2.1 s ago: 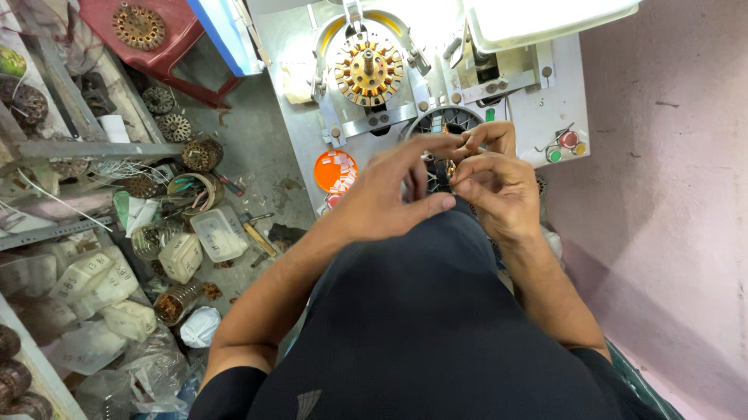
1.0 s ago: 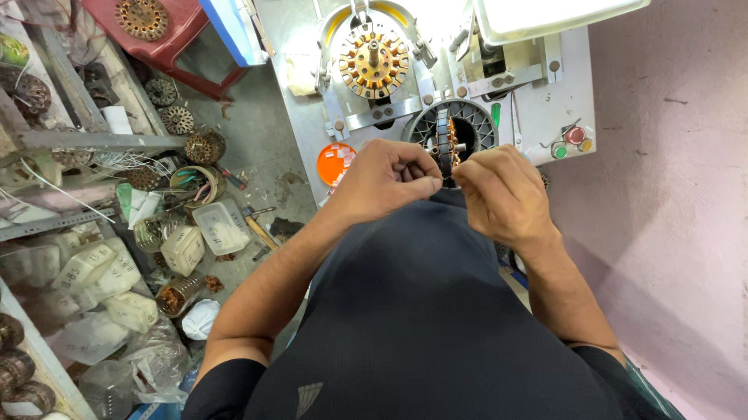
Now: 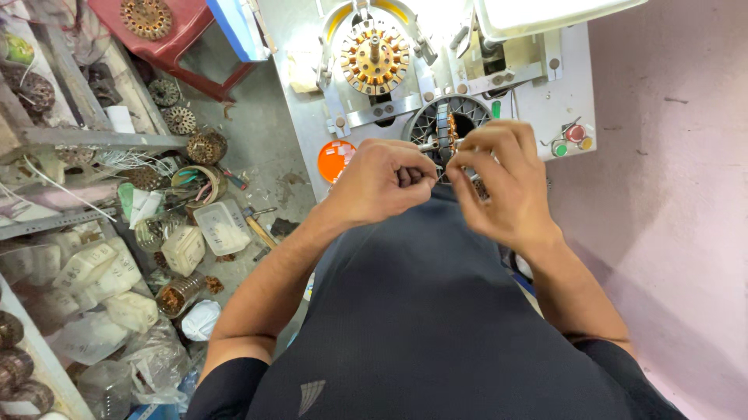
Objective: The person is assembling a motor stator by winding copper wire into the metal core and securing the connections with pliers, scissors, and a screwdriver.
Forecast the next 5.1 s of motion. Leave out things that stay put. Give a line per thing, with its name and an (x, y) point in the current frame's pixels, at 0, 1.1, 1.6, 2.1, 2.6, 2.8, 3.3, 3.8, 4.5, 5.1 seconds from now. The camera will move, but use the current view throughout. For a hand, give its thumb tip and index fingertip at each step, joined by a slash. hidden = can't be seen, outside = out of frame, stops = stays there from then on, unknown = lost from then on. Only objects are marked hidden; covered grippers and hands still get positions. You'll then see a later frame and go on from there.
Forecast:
copper-wound stator with shaft: (445, 138) (451, 135) (450, 144) (454, 125) (448, 121) (446, 133) (445, 143) (442, 146) (454, 152) (435, 152)
left hand: (428, 184)/(433, 177) (428, 181)/(434, 173) (424, 171)/(428, 162) (398, 122)/(401, 106) (416, 123)/(430, 80) (426, 130)/(440, 88) (434, 148)/(436, 116) (424, 158)/(430, 146) (421, 149)/(426, 144) (413, 151)/(411, 142)
right hand: (453, 178)/(455, 169) (448, 177)/(449, 170) (466, 175)/(470, 169) outside outside outside (568, 177)/(587, 173) (436, 186)/(456, 134) (453, 203)/(466, 146) (504, 135)/(515, 118)

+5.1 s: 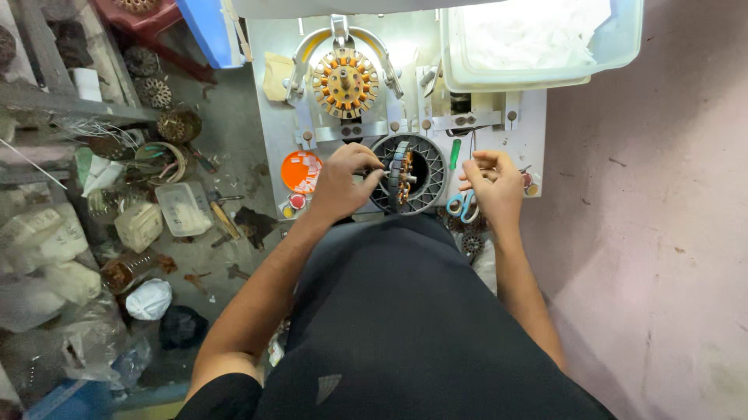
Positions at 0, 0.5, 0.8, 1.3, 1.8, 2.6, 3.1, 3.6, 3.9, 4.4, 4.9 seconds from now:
green-handled screwdriver: (453, 161) (450, 146) (488, 151) (448, 194) (430, 213) (450, 169) (425, 180) (499, 191) (476, 196) (473, 202) (398, 208)
small white insulation piece: hidden hidden hidden hidden hidden hidden hidden hidden hidden (300, 161) (370, 193)
left hand: (381, 173)/(379, 165) (408, 208)/(404, 144) (409, 212)/(390, 135) (408, 213)/(410, 147) (390, 181)/(407, 159) (393, 177)/(407, 151) (395, 177)/(401, 151) (296, 171)/(292, 163) (300, 171)/(295, 165) (300, 162)/(297, 154) (362, 192)/(371, 187)
right hand: (461, 167)/(472, 153) (442, 151)/(458, 131) (469, 154)/(528, 131) (433, 190)/(492, 188) (422, 203)/(450, 221) (434, 172)/(472, 160) (417, 181)/(440, 165) (482, 201)/(536, 187) (461, 203)/(511, 183) (459, 195)/(488, 174) (370, 193)/(380, 184)

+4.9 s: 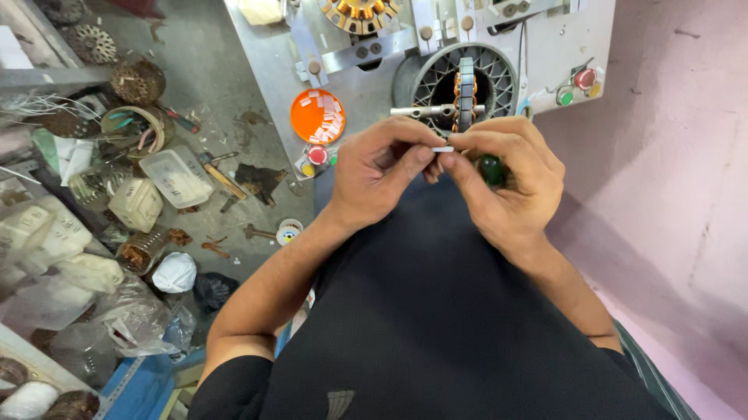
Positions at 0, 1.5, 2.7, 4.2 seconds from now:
green-handled screwdriver: (490, 170) (510, 144) (516, 138) (501, 144)
small white insulation piece: (443, 149) (481, 114) stops
left hand: (430, 148)/(440, 139) (462, 116)/(482, 84) (457, 113)/(478, 88) (458, 119)/(477, 91)
right hand: (443, 150)/(461, 139) (484, 122)/(494, 112) (488, 122)/(494, 120) (483, 126)/(485, 115)

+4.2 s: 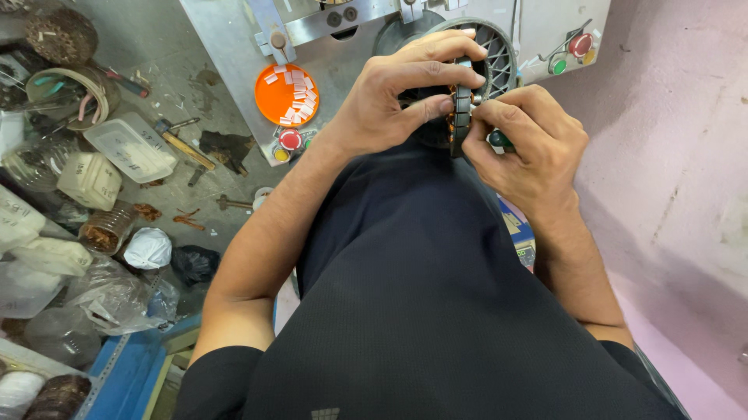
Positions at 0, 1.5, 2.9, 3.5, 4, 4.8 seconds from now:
copper-wound stator with shaft: (462, 103) (446, 108) (506, 110) (497, 101) (498, 103) (473, 110)
green-handled screwdriver: (499, 139) (538, 111) (536, 138) (584, 100) (538, 121) (524, 66)
left hand: (450, 109)/(473, 78) (460, 169)/(489, 33) (466, 119)/(492, 84) (463, 110)/(490, 79) (463, 109)/(493, 72) (460, 95)/(482, 57)
right hand: (478, 117)/(481, 107) (529, 99)/(555, 53) (515, 126)/(564, 153) (546, 101)/(618, 101) (510, 114)/(572, 124) (484, 92)/(491, 86)

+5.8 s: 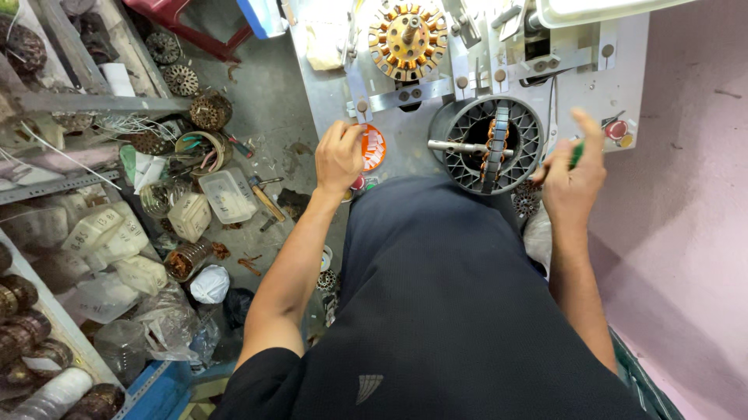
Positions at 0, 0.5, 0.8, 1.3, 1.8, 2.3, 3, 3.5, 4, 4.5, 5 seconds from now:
copper-wound stator with shaft: (496, 148) (496, 148) (496, 148) (496, 148) (511, 150) (507, 154) (505, 157) stops
green-handled screwdriver: (573, 159) (530, 194) (535, 200) (528, 203) (557, 193) (545, 193) (524, 193) (538, 183) (547, 177) (555, 165) (554, 165)
small white insulation piece: hidden (482, 172) (497, 176) (496, 189) (527, 167) (517, 163) (513, 164) (514, 162) (512, 162) hidden hidden
left hand: (359, 135)/(362, 128) (471, 171)/(474, 162) (486, 178)/(483, 167) (487, 188)/(496, 183) (493, 159)/(500, 133) (498, 163)/(517, 138) (497, 159)/(519, 142) (498, 159)/(517, 142) (497, 161)/(520, 141) (487, 174)/(517, 142) (479, 166)/(515, 137)
right hand: (564, 140)/(573, 114) (488, 169)/(497, 163) (502, 177)/(517, 175) (501, 186)/(511, 181) (535, 170)/(539, 165) (520, 170)/(531, 164) (513, 173)/(518, 166) (515, 167)/(520, 159) (513, 172)/(521, 164) stops

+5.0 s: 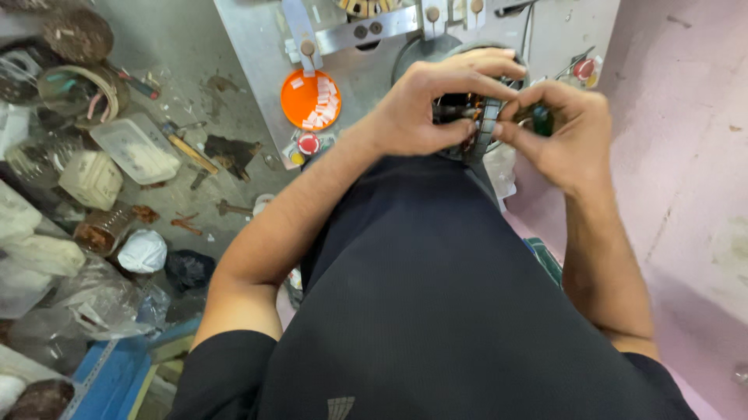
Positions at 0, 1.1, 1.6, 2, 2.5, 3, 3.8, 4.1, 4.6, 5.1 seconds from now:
copper-wound stator with shaft: (486, 117) (494, 102) (505, 96) (497, 104) (496, 103) (494, 107) (474, 94) stops
green-handled screwdriver: (541, 119) (595, 158) (557, 170) (580, 152) (626, 133) (614, 111) (528, 122) (519, 139) (498, 181) (534, 198)
small white insulation piece: hidden hidden hidden hidden hidden hidden hidden hidden (428, 145) (494, 168)
left hand: (462, 126)/(508, 93) (505, 156)/(544, 33) (507, 127)/(551, 61) (506, 121)/(529, 83) (506, 106)/(538, 79) (507, 111)/(531, 86) (295, 88)/(287, 81) (298, 85)/(291, 81) (410, 148)/(412, 138) (484, 164)/(491, 154)
right hand: (497, 127)/(510, 117) (555, 141)/(662, 161) (537, 145)/(588, 188) (557, 136)/(613, 172) (587, 116)/(669, 128) (577, 100)/(650, 105) (533, 88)/(522, 89) (520, 87)/(503, 106) (458, 161)/(468, 141) (493, 169)/(508, 167)

